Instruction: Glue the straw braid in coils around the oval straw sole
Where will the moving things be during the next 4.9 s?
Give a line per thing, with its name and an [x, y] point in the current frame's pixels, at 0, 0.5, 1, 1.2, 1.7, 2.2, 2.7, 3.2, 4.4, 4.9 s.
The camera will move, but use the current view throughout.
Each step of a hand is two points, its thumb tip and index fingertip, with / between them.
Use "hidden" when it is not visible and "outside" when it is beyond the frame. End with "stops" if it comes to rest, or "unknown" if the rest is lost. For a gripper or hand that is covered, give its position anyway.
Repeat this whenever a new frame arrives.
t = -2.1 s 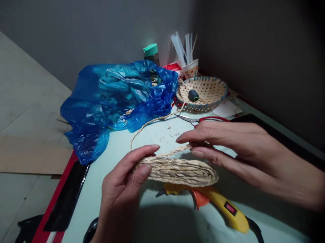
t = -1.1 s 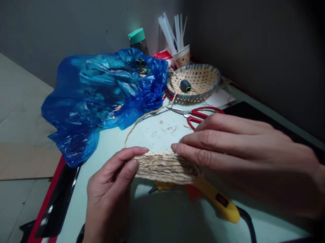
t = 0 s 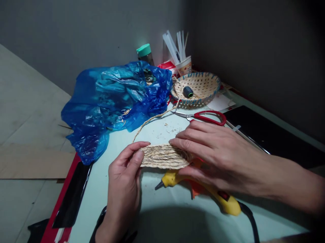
oval straw sole with trailing braid: [164, 157] [164, 151] [172, 150] [173, 149] [169, 148] [168, 151] [168, 158] [167, 162] [166, 157] [165, 167]
left hand: [147, 145]/[148, 145] [142, 144]/[146, 134] [160, 157]/[163, 139] [162, 156]/[165, 141] [143, 155]/[105, 90] unknown
right hand: [177, 170]/[173, 148] [182, 159]/[174, 138] [187, 160]/[177, 137] [186, 158]/[176, 135] [185, 153]/[176, 133] [184, 158]/[173, 137] [184, 164]/[171, 146] [184, 166]/[175, 149] [184, 165]/[172, 144] [187, 173]/[173, 150]

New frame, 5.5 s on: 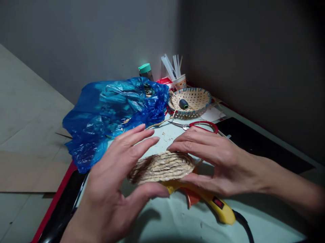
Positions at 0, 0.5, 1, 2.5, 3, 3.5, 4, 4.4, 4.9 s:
oval straw sole with trailing braid: [161, 168] [166, 167] [166, 165] [163, 157] [163, 155] [165, 158] [167, 160] [166, 160] [163, 156]
left hand: [168, 181]/[162, 141] [172, 176]/[166, 153] [169, 170]/[167, 154] [157, 164]/[153, 124] [156, 150]/[152, 150] [159, 151]/[157, 150] [162, 152]/[156, 153] [161, 154]/[156, 153] [158, 149]/[154, 150]
right hand: [180, 176]/[170, 152] [178, 180]/[169, 155] [178, 176]/[170, 154] [182, 164]/[173, 144] [183, 163]/[171, 138] [180, 168]/[171, 147] [181, 168]/[172, 149] [181, 167]/[172, 150] [175, 175]/[165, 130]

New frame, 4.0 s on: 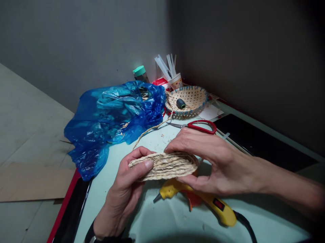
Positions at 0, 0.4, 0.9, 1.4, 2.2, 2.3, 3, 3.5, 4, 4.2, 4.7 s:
oval straw sole with trailing braid: [164, 166] [163, 166] [161, 162] [164, 164] [168, 163] [169, 165] [168, 157] [169, 160] [165, 164] [161, 162] [162, 160]
left hand: [158, 159]/[154, 159] [157, 161]/[153, 159] [155, 155]/[152, 156] [159, 157]/[155, 157] [159, 152]/[157, 148] [160, 153]/[157, 149] [151, 151]/[151, 148] [157, 152]/[154, 146] [172, 163]/[163, 162] [166, 159]/[158, 159] [164, 159]/[159, 158]
right hand: [178, 173]/[168, 155] [179, 172]/[168, 156] [174, 180]/[160, 137] [176, 174]/[162, 156] [176, 172]/[160, 152] [177, 172]/[161, 155] [174, 171]/[165, 127] [179, 170]/[168, 147] [178, 169]/[161, 124] [181, 140]/[169, 122] [176, 143]/[173, 151]

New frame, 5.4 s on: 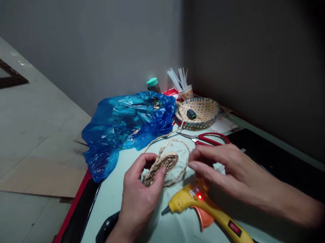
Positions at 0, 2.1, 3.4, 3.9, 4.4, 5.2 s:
oval straw sole with trailing braid: [160, 169] [137, 169] stops
yellow hot glue gun: [205, 206] hidden hidden hidden [195, 178] [190, 172]
left hand: [162, 164]/[159, 161] [132, 169]/[134, 169] [132, 172]/[134, 172] [133, 171]/[135, 173] stops

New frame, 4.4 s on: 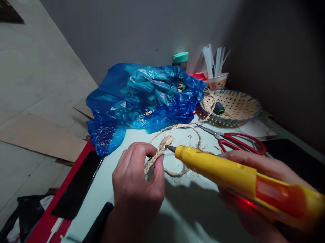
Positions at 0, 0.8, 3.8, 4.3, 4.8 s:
oval straw sole with trailing braid: [157, 155] [156, 155] [155, 154] [161, 157] [173, 171]
yellow hot glue gun: [246, 185] [249, 179] [276, 152] [257, 211] [257, 225]
left hand: [153, 155]/[157, 158] [155, 154]/[157, 157] [153, 148]/[147, 148] [159, 152]/[160, 141] [172, 165]/[178, 155]
right hand: [222, 194]/[211, 157] [220, 189]/[217, 152] [250, 158]/[228, 188] [231, 205]/[232, 236] unknown

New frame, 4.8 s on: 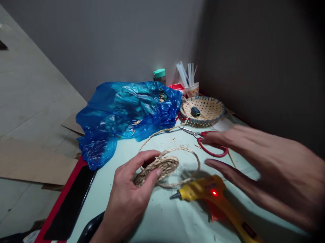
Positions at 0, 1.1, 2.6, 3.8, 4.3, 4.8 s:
oval straw sole with trailing braid: [156, 171] [164, 173] [163, 171] [165, 169] [174, 171] [176, 160]
left hand: [156, 166]/[159, 157] [165, 171]/[169, 156] [164, 165]/[162, 156] [167, 161]/[159, 150] [168, 160]/[158, 138] [115, 139]/[121, 143]

